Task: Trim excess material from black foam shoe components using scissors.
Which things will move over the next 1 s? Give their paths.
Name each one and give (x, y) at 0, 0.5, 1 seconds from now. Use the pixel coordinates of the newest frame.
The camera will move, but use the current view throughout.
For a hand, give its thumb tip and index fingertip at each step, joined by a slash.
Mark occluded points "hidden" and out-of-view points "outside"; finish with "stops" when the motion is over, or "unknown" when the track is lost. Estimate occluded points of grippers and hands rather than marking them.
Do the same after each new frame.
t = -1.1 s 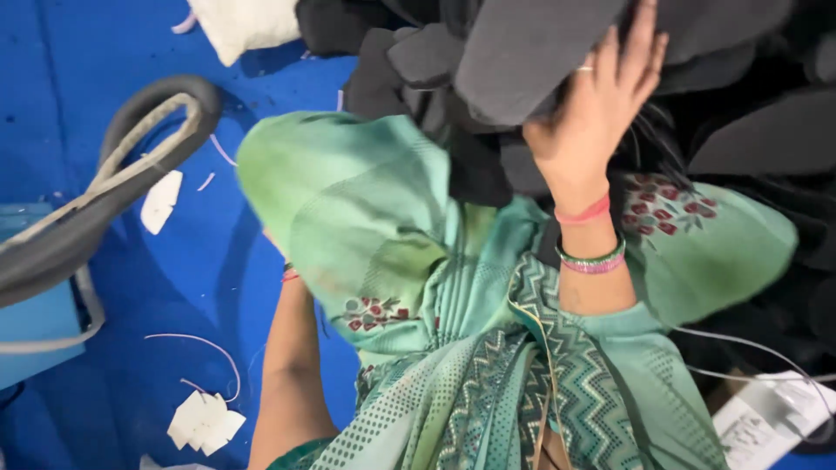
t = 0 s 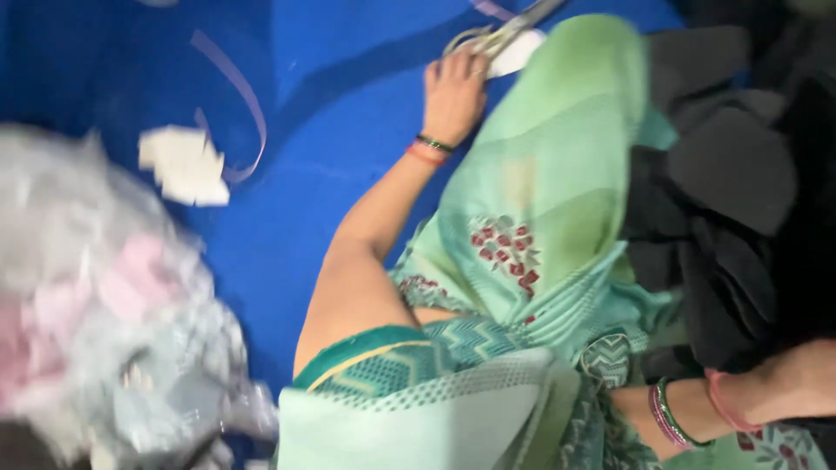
metal scissors: (503, 31) (512, 58) (512, 58)
left hand: (476, 87)/(482, 49) (430, 218)/(438, 185) (411, 185)/(422, 156)

